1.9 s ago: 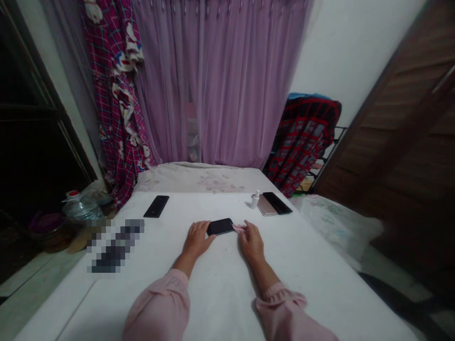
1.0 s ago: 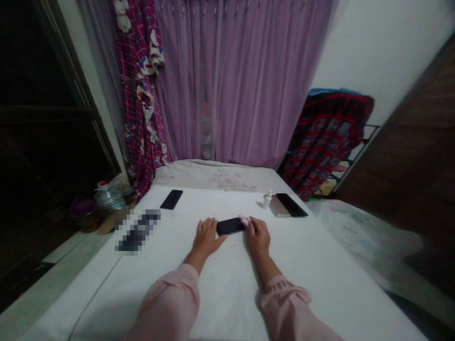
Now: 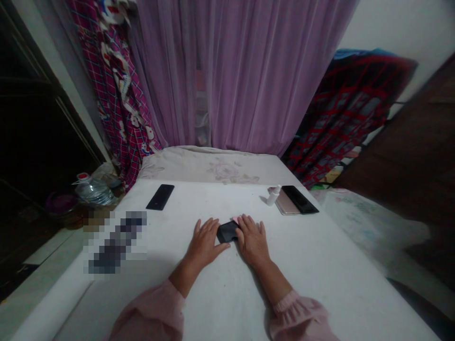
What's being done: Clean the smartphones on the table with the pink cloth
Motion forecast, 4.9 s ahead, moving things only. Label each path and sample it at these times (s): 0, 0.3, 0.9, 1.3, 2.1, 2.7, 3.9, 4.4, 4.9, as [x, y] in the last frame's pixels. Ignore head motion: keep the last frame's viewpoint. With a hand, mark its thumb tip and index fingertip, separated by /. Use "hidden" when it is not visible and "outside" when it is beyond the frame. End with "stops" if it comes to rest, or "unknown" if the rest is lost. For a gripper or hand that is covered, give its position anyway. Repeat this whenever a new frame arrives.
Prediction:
dark blue smartphone with rounded corners: [229, 231] [233, 230] [231, 229] [233, 229] [228, 230] [229, 230] [233, 224] stops
pink cloth: [236, 220] [226, 227] [236, 225] [226, 226] [233, 217] [229, 221] [243, 216] [220, 221] [243, 211]
left hand: [227, 242]/[222, 224] [226, 241]/[222, 224] [226, 240]/[222, 222] [225, 239]/[222, 222] [227, 241]/[223, 222] [226, 241]/[223, 222] [223, 231]/[224, 226] [218, 229]/[221, 228] [219, 228]/[222, 227]
right hand: [237, 229]/[237, 217] [230, 238]/[225, 225] [240, 235]/[234, 223] [231, 238]/[226, 224] [237, 225]/[234, 215] [231, 230]/[226, 218] [252, 228]/[244, 213] [227, 232]/[220, 218] [249, 221]/[244, 207]

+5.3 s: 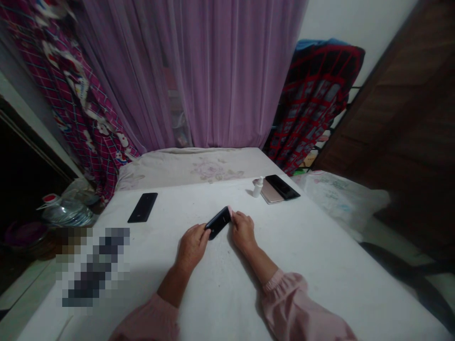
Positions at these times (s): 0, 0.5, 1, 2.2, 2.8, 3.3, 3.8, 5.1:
pink cloth: [231, 212] [237, 210] [220, 217] [214, 225] [229, 216] [210, 217] [202, 214] [205, 207]
small white spray bottle: [258, 187] [258, 187] [258, 187] [258, 187] [258, 187] [258, 187] [262, 183] [229, 182]
left hand: [207, 229]/[211, 226] [207, 232]/[209, 225] [214, 240]/[209, 225] [214, 239]/[210, 222] [218, 230]/[212, 214] [212, 213]/[212, 214] [198, 210]/[198, 206] [196, 201]/[203, 196]
right hand: [236, 223]/[228, 207] [243, 215]/[239, 204] [221, 233]/[217, 219] [219, 234]/[213, 221] [232, 210]/[232, 205] [261, 193]/[266, 186] [254, 186]/[263, 176] [225, 188]/[226, 178]

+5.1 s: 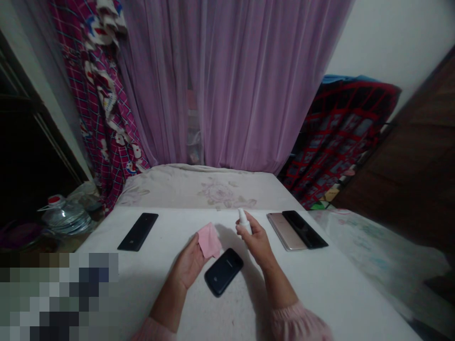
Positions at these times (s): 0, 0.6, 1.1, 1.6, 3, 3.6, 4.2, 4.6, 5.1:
small white spray bottle: [245, 223] [241, 225] [239, 223] [242, 222] [237, 238] [238, 246] [224, 231] [221, 233] hidden
left hand: [200, 233]/[209, 227] [201, 233]/[209, 226] [201, 233]/[208, 226] [201, 233]/[207, 226] [203, 233]/[210, 224] [198, 234]/[191, 222] [170, 232]/[168, 224] stops
right hand: [237, 226]/[239, 211] [234, 227]/[235, 218] [240, 223]/[234, 220] [240, 222]/[235, 223] [235, 222]/[235, 209] [235, 229]/[228, 219] [223, 233]/[222, 218] [222, 237]/[218, 224] [225, 237]/[220, 223]

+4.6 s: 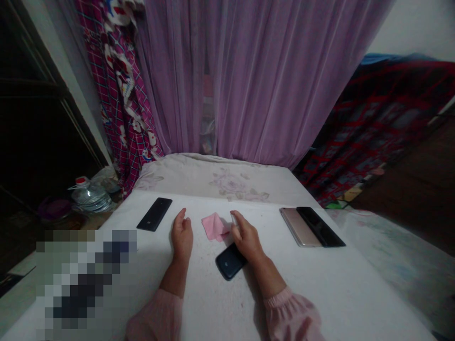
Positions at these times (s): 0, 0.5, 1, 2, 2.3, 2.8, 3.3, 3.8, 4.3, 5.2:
pink cloth: [214, 226] [214, 226] [214, 226] [216, 227] [213, 224] [210, 223] [215, 223] [216, 224] [215, 221] [234, 255]
small white spray bottle: [235, 222] hidden hidden [253, 233] [232, 222] [230, 221] [228, 219] [245, 213] [268, 214] [267, 217]
left hand: [186, 218]/[184, 209] [186, 218]/[183, 209] [185, 218]/[183, 209] [211, 227]/[207, 223] [208, 219]/[207, 216] [205, 216]/[204, 215] [214, 214]/[212, 215] [213, 214]/[212, 216] [208, 211]/[215, 210] [231, 243]/[230, 236]
right hand: [233, 226]/[230, 213] [236, 226]/[231, 213] [242, 225]/[236, 210] [250, 220]/[247, 207] [230, 227]/[225, 212] [230, 225]/[224, 210] [230, 226]/[223, 210] [241, 215]/[244, 200] [262, 214]/[266, 207] [243, 250]/[237, 247]

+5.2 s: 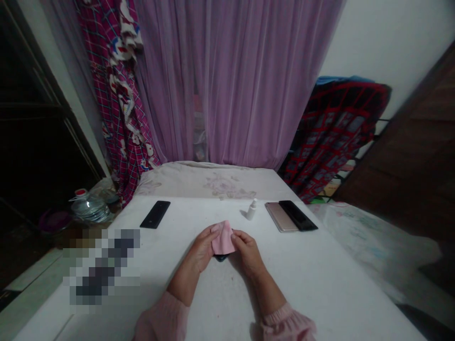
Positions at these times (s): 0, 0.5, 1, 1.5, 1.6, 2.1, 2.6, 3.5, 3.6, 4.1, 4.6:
pink cloth: [223, 238] [228, 240] [228, 237] [230, 240] [231, 239] [232, 237] [239, 236] [240, 236] [236, 235] stops
left hand: [221, 230]/[221, 226] [222, 259]/[215, 240] [221, 258]/[216, 242] [221, 257]/[216, 241] stops
right hand: [231, 235]/[227, 235] [231, 248]/[226, 241] [229, 243]/[224, 236] [228, 251]/[228, 237] [231, 248]/[231, 235] [232, 246]/[225, 237] [233, 249]/[224, 236] [240, 237]/[237, 234] [238, 237]/[234, 235] [240, 234]/[237, 234] [236, 232]/[235, 235]

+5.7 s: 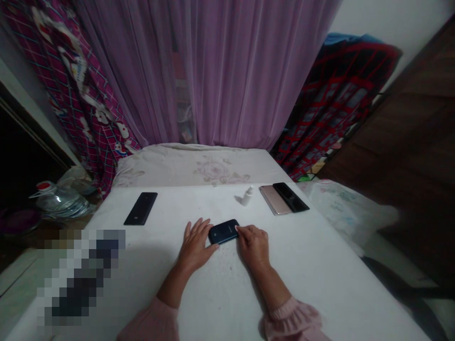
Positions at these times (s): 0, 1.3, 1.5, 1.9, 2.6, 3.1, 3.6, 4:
pink cloth: [237, 228] [238, 228] [225, 234] [240, 225] [225, 232] [229, 227] [227, 227] [232, 220]
right hand: [241, 231]/[235, 228] [241, 229]/[237, 228] [228, 235]/[224, 234] [241, 228]/[237, 226] [227, 234]/[223, 231] [231, 230]/[227, 228] [229, 229]/[224, 228] [232, 222]/[229, 222]

